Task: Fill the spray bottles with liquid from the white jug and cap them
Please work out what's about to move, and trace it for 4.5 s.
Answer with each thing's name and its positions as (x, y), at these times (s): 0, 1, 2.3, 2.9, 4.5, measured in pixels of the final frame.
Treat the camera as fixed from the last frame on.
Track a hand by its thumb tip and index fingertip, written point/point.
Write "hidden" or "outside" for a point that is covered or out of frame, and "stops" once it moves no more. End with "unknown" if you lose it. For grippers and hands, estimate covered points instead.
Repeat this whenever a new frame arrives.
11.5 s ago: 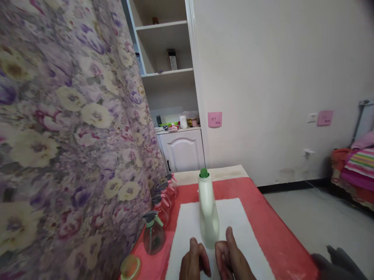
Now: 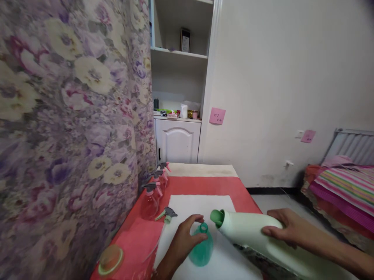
white jug with green spout: (275, 243) (261, 227) (259, 221) stops
green translucent spray bottle: (201, 247) (200, 229) stops
left hand: (203, 238)/(205, 220) (204, 220)/(207, 212) stops
right hand: (262, 232)/(270, 235) (249, 218)/(252, 217) (243, 213)/(246, 207) (242, 212)/(248, 208) (243, 212)/(246, 206)

